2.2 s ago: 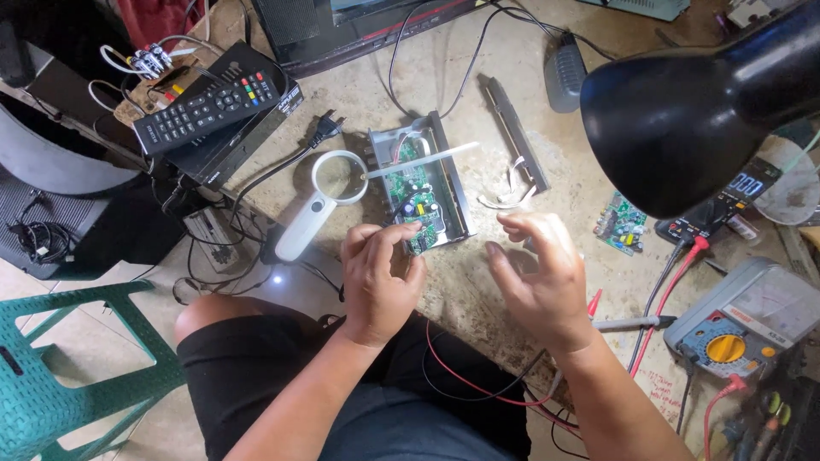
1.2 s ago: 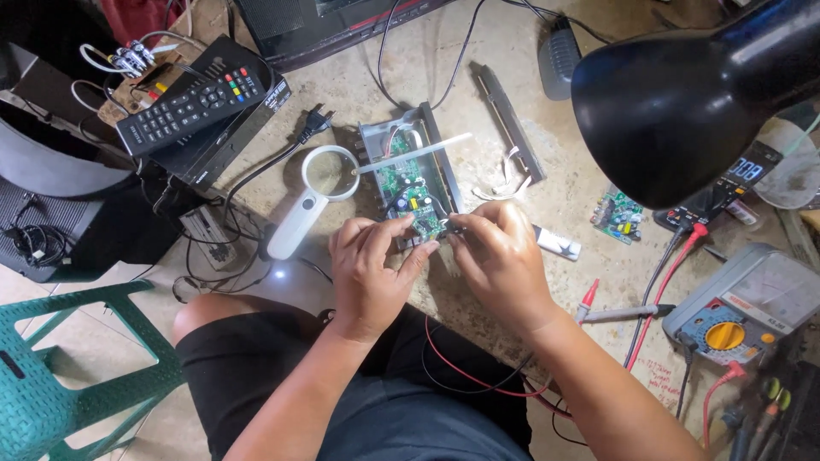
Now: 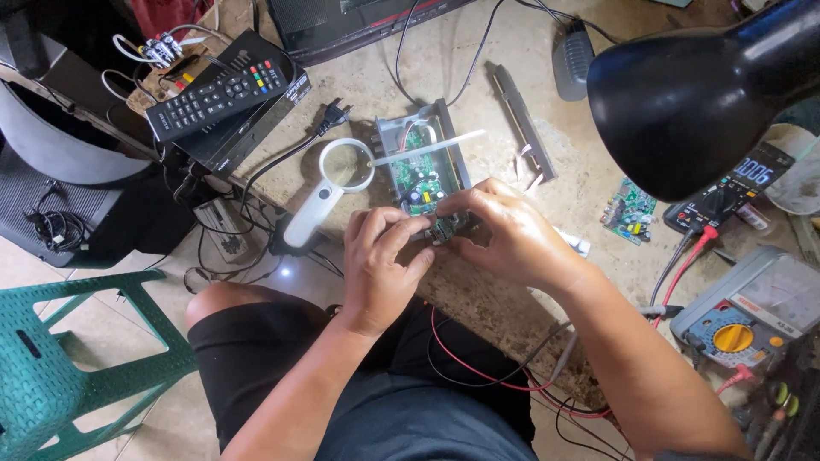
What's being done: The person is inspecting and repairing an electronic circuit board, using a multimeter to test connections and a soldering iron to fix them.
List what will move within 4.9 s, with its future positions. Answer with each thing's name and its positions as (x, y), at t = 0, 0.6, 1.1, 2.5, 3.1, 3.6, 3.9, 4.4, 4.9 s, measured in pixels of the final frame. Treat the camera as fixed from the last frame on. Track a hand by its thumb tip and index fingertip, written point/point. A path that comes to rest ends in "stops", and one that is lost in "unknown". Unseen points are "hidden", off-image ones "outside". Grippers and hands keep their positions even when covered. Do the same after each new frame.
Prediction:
small green circuit board: (447, 225) (449, 233) (444, 255) stops
left hand: (433, 248)/(428, 224) (411, 264)/(414, 246) (412, 252)/(421, 244) (429, 227)/(439, 236) (430, 247)/(438, 255) (438, 243)/(446, 250) (437, 241)/(444, 248) (435, 237)/(440, 240) (432, 239)/(434, 245)
right hand: (454, 244)/(442, 208) (461, 245)/(444, 214) (461, 247)/(431, 242) (451, 270)/(464, 258) stops

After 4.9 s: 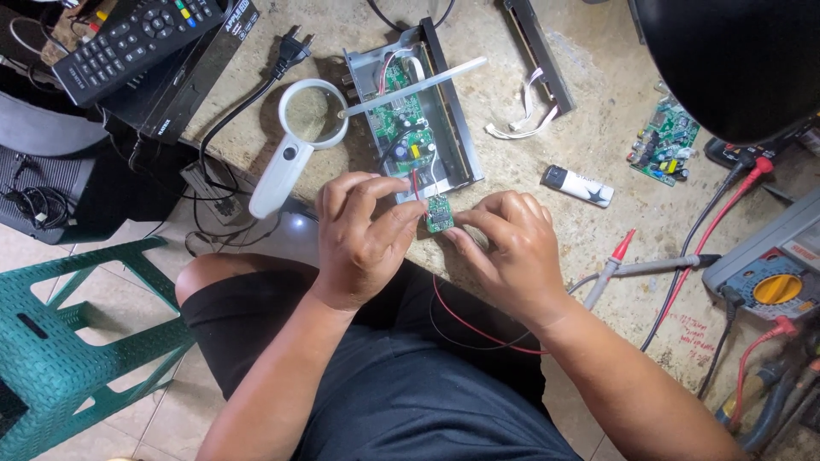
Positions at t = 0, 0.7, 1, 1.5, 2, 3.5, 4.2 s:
black power plug with cord: (292, 50) (292, 50) (292, 50) (292, 50) (292, 50) (291, 53) (205, 84)
left hand: (420, 201)/(423, 208) (416, 202)/(421, 209) (417, 203)/(420, 210) (409, 205)/(417, 211) (411, 203)/(419, 204) (274, 86)/(276, 69) (176, 120)/(173, 107)
right hand: (448, 230)/(456, 219) (447, 231)/(456, 220) (448, 231)/(456, 220) (438, 238)/(457, 212) (433, 233)/(459, 207) (552, 267)/(569, 239) (449, 231)/(459, 222)

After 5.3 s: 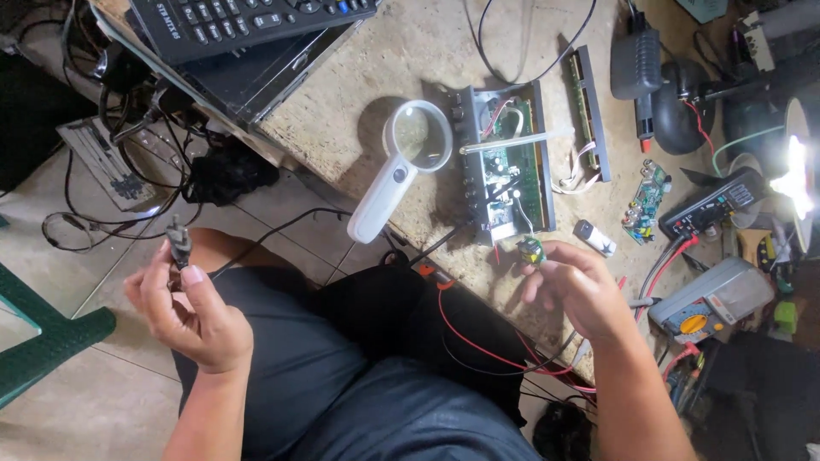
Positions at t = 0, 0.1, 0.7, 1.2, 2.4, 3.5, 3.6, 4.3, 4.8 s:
small green circuit board: (529, 251) (525, 256) (513, 257) (509, 251) stops
black power plug with cord: (178, 243) (191, 244) (173, 218) (221, 177) hidden hidden hidden hidden hidden
red-tipped multimeter probe: (620, 284) (620, 284) (620, 284) (620, 284) (620, 284) (603, 333) (589, 326) (590, 356) (580, 427)
black-tipped multimeter probe: (642, 302) (642, 302) (642, 302) (642, 302) (642, 302) hidden hidden (644, 307) (619, 331)
left hand: (187, 271)/(174, 253) (195, 262)/(172, 242) (185, 220)/(154, 204) (229, 175)/(222, 166) (219, 166)/(197, 150) (336, 340)/(318, 341) (443, 373)/(442, 374) (611, 342)/(645, 342) (611, 384)/(640, 400)
right hand: (545, 270)/(525, 270) (529, 273)/(528, 271) (507, 284)/(531, 256) (584, 293)/(605, 267) (783, 235)/outside (643, 314)/(623, 303) (627, 316)/(615, 296) (627, 338)/(611, 329) (597, 370)/(591, 356)

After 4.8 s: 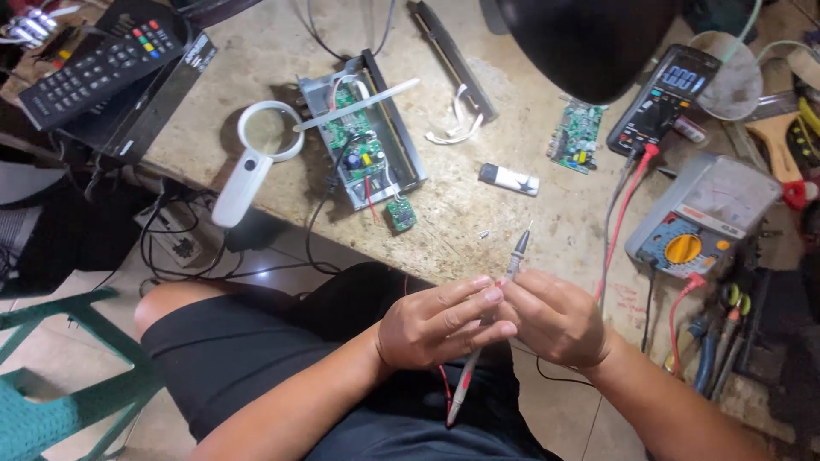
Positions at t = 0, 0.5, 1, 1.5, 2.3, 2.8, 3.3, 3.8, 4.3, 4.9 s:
red-tipped multimeter probe: (469, 371) (495, 374) (555, 293) (498, 251) (473, 266) stops
black-tipped multimeter probe: (512, 266) (421, 305) (416, 329) (339, 288) (346, 285) (349, 284) stops
left hand: (483, 317)/(514, 330) (434, 351)/(440, 322) (437, 309)/(428, 298) (373, 268)/(360, 261) (379, 260)/(362, 260) (383, 258)/(367, 257) stops
right hand: (497, 312)/(491, 299) (471, 314)/(478, 292) (486, 271)/(474, 266) (453, 234)/(453, 221) (436, 244)/(443, 236) stops

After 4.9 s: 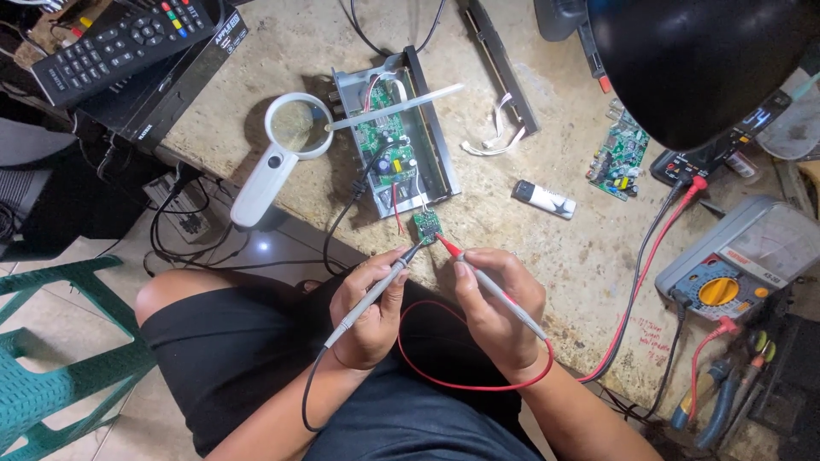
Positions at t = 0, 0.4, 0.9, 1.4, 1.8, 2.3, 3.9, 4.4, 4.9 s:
red-tipped multimeter probe: (493, 288) (495, 289) (497, 288) (492, 294) (501, 298) (552, 352) (580, 284) stops
black-tipped multimeter probe: (372, 296) (373, 296) (376, 294) (372, 295) (376, 315) (530, 347) (592, 281) stops
soldering iron: hidden hidden hidden hidden hidden hidden hidden (674, 351) (522, 213)
left hand: (407, 274)/(394, 272) (408, 277)/(394, 273) (406, 279)/(391, 273) (408, 272)/(395, 270) (405, 294)/(398, 288) (271, 258)/(249, 244) (159, 355)/(134, 359) (377, 224)/(400, 225) (396, 216)/(401, 221)
right hand: (460, 266)/(466, 256) (461, 266)/(468, 257) (463, 267)/(470, 259) (459, 270)/(465, 261) (472, 276)/(476, 266) (519, 327)/(526, 338) unknown

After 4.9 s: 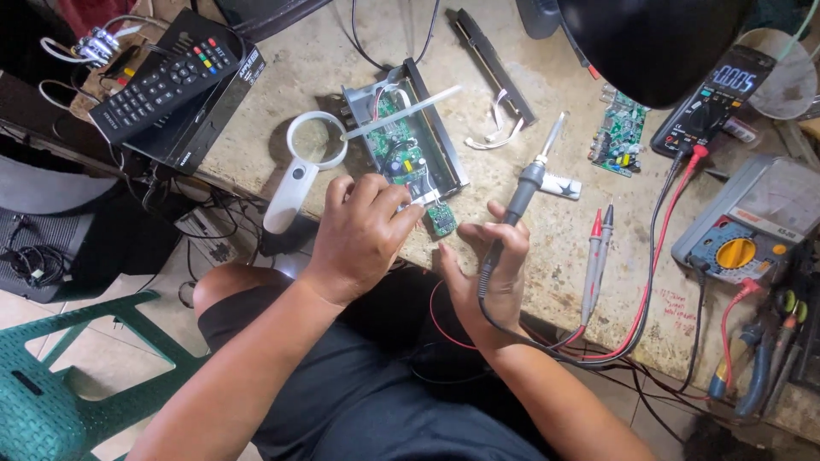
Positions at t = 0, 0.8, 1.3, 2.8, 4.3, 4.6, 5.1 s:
soldering iron: (524, 195) (511, 187) (507, 184) (541, 186) outside outside hidden
left hand: (408, 213)/(413, 215) (418, 204)/(418, 214) (413, 204)/(420, 209) (413, 203)/(421, 201) (389, 194)/(395, 191) (392, 195)/(398, 192) (404, 191)/(410, 188)
right hand: (442, 246)/(486, 230) (438, 236)/(477, 222) (431, 234)/(472, 220) (467, 249)/(518, 215) outside outside (537, 270)/(539, 246)

